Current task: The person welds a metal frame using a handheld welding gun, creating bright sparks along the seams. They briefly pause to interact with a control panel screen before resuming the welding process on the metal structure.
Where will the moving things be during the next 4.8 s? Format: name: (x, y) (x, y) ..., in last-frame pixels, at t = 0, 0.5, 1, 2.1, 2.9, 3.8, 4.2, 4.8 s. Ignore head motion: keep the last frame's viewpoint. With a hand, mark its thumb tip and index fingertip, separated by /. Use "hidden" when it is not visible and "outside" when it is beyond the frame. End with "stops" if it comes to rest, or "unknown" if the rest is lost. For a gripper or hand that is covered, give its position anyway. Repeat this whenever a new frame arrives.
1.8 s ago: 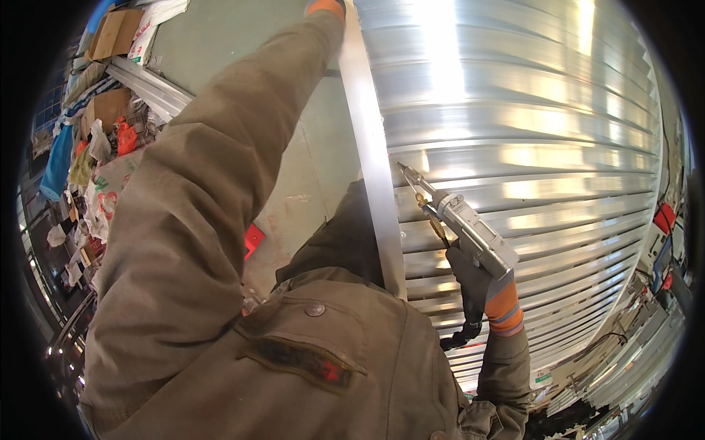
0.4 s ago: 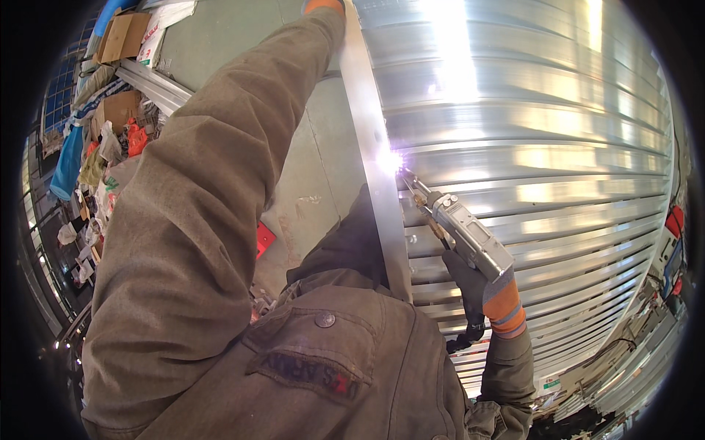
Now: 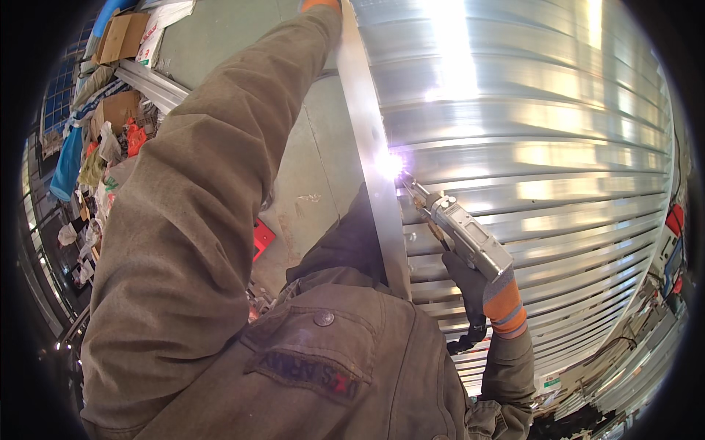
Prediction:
silver handheld welding gun: (464, 232) (463, 234) (463, 232) (466, 235) (474, 184) (468, 178) (468, 179) (466, 183)
right hand: (448, 261)/(450, 241) (449, 263)/(450, 241) (448, 262)/(450, 241) (449, 265)/(451, 243) (456, 219)/(459, 208) (450, 213)/(452, 199) stops

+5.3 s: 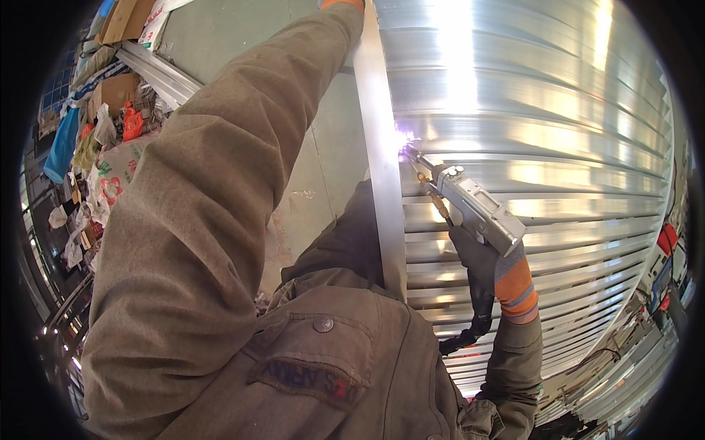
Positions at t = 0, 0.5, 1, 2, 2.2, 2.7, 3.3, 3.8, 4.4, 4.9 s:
silver handheld welding gun: (473, 203) (472, 199) (496, 178) (475, 138) (475, 140) (477, 143) (478, 149) (478, 153) (471, 140) (495, 111)
left hand: (352, 5)/(348, 8) (353, 7)/(349, 10) (350, 10)/(346, 12) (350, 16)/(348, 17) (351, 13)/(348, 14) (358, 1)/(349, 9) outside/(346, 6) outside/(347, 5) (361, 5)/(348, 23) outside
right hand: (454, 237)/(458, 220) (451, 234)/(456, 213) (470, 212)/(475, 205) (454, 168)/(455, 165) (455, 166)/(457, 169) (454, 174)/(457, 164) (455, 177)/(458, 167) (455, 186)/(458, 174) (452, 171)/(459, 170) (471, 141)/(474, 138)

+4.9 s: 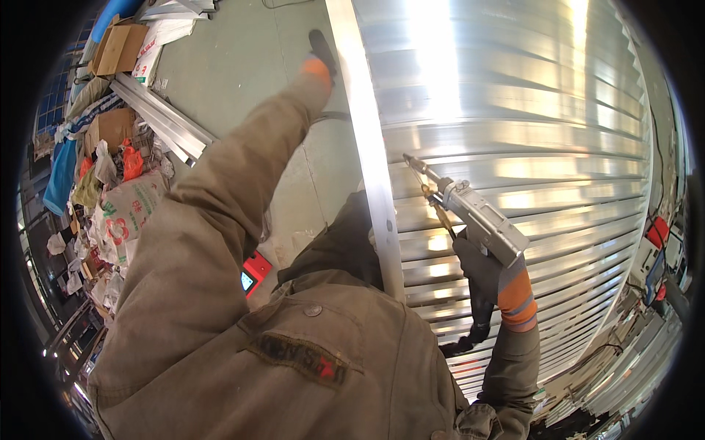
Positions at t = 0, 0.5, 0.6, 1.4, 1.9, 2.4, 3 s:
silver handheld welding gun: (478, 219) (460, 194) stops
left hand: (310, 31)/(335, 55) (312, 0)/(338, 11) (313, 0)/(338, 9) (315, 1)/(337, 4) (312, 2)/outside (311, 4)/outside (312, 5)/outside
right hand: (457, 247)/(460, 240) (445, 223)/(446, 206) (443, 221)/(445, 206) (440, 216)/(442, 202) (443, 215)/(442, 201) (445, 218)/(444, 201) (447, 220)/(443, 206)

